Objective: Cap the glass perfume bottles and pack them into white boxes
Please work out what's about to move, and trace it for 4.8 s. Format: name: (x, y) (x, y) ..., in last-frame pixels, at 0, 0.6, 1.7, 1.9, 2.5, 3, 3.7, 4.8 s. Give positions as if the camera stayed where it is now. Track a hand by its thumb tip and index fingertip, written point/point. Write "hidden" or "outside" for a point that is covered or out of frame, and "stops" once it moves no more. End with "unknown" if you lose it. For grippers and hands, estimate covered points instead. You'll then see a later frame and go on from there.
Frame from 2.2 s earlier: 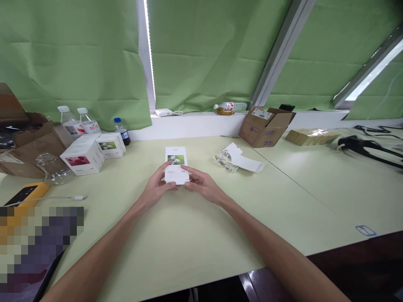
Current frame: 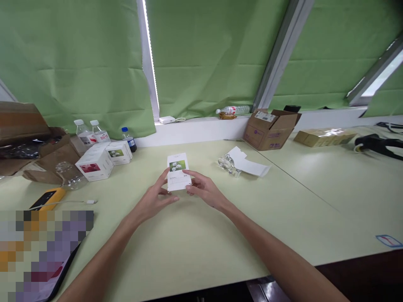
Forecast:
left hand: (178, 196)/(170, 169) (173, 191)/(171, 175) (172, 189)/(170, 175) (172, 189)/(170, 175) (172, 190)/(171, 175) (172, 190)/(171, 176) (174, 192)/(171, 176) (171, 189)/(172, 177)

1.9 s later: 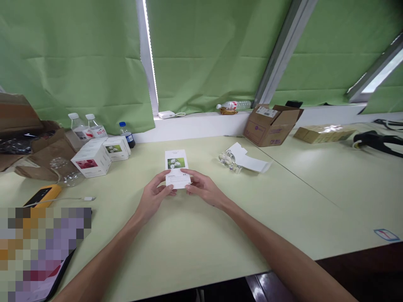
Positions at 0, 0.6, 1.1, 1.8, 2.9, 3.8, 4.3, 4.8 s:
white perfume box with green flower picture: (177, 169) (178, 169) (177, 169) (178, 169) (178, 171) (182, 174) (169, 173) (156, 173)
left hand: (173, 186)/(171, 171) (174, 187)/(172, 172) (173, 186)/(172, 172) (175, 188)/(172, 172) (173, 186)/(173, 174) (177, 192)/(176, 183) (176, 188)/(169, 176) (156, 178)/(143, 171)
right hand: (188, 187)/(182, 172) (189, 188)/(183, 172) (189, 187)/(182, 172) (188, 187)/(182, 172) (188, 187)/(182, 173) (184, 189)/(182, 171) (184, 191)/(177, 178) (184, 194)/(175, 184)

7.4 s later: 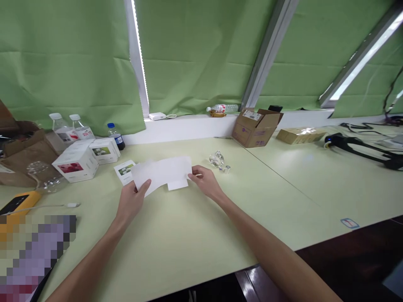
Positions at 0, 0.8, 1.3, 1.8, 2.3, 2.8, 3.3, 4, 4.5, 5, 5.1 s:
white folding cardboard insert: (164, 172) (165, 178) (166, 177) (164, 179) (166, 179) (165, 180) (167, 181) stops
left hand: (150, 183)/(146, 192) (153, 187)/(153, 185) (154, 190)/(155, 188) (154, 191)/(155, 192) (157, 195)/(157, 194) (159, 198)/(157, 199) (164, 198)/(163, 194) (167, 197)/(166, 184) (166, 197)/(165, 185) (164, 196)/(164, 184) (162, 193)/(164, 184)
right hand: (191, 176)/(188, 175) (192, 183)/(193, 184) (190, 181)/(193, 186) (186, 185)/(186, 189) (185, 185)/(184, 188) (183, 185)/(180, 187) (183, 185)/(180, 187) (182, 186)/(180, 188) stops

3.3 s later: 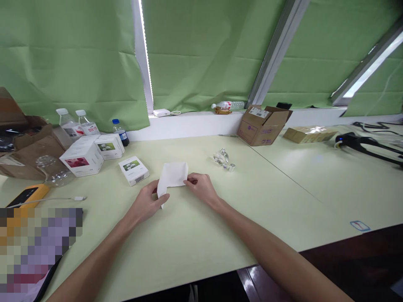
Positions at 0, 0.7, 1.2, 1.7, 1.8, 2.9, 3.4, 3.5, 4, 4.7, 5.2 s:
left hand: (168, 194)/(167, 191) (171, 193)/(171, 180) (171, 193)/(169, 181) (168, 192)/(169, 180) (167, 190)/(168, 180) (167, 188)/(165, 182) (168, 188)/(168, 185) (169, 189)/(168, 184) (169, 189)/(169, 184) (170, 188)/(169, 183) (168, 188)/(162, 166)
right hand: (187, 182)/(184, 184) (186, 183)/(184, 185) (185, 182)/(183, 184) (185, 182)/(184, 187) (185, 182)/(184, 187) (187, 188)/(180, 191) (182, 186)/(181, 188) (182, 187)/(180, 188) (181, 185)/(180, 177) (180, 185)/(181, 184) (180, 184)/(181, 185)

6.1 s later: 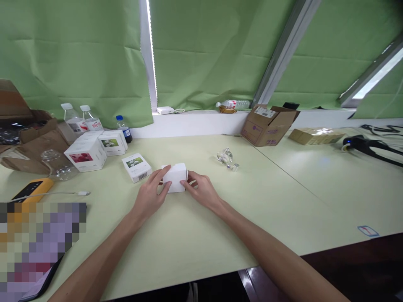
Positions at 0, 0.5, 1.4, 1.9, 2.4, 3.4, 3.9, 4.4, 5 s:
white perfume box with green flower picture: (137, 167) (137, 167) (137, 167) (137, 167) (137, 166) (168, 167) (175, 178) (173, 175) (174, 179)
white folding cardboard insert: (176, 178) (176, 187) (175, 178) (177, 178) (192, 173) (194, 165) stops
left hand: (170, 183)/(169, 167) (170, 183)/(168, 178) (171, 187)/(160, 160) (169, 183)/(165, 163) (150, 176)/(139, 166) (172, 187)/(152, 161) (169, 183)/(167, 173) (179, 190)/(167, 168) (174, 186)/(170, 174)
right hand: (184, 182)/(182, 176) (184, 183)/(188, 189) (185, 184)/(189, 161) (187, 180)/(187, 163) (201, 169)/(207, 158) (179, 188)/(176, 178) (182, 186)/(180, 178) (179, 190)/(176, 186) (184, 183)/(183, 170)

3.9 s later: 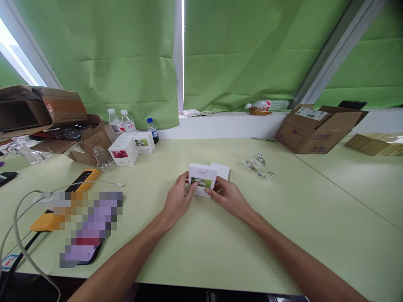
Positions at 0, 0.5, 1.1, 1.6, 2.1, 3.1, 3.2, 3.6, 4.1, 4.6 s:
left hand: (196, 185)/(194, 174) (206, 193)/(194, 170) (202, 189)/(197, 176) (195, 185)/(194, 170) (195, 184)/(194, 172) (200, 188)/(199, 173) (200, 187)/(199, 174) (201, 188)/(197, 172) (195, 183)/(186, 166) (195, 184)/(187, 166)
right hand: (209, 189)/(206, 182) (206, 194)/(203, 189) (212, 187)/(210, 173) (215, 185)/(217, 170) (219, 184)/(217, 171) (215, 187)/(211, 172) (214, 187)/(211, 172) (214, 186)/(211, 172) (234, 170)/(234, 176) (224, 174)/(230, 176)

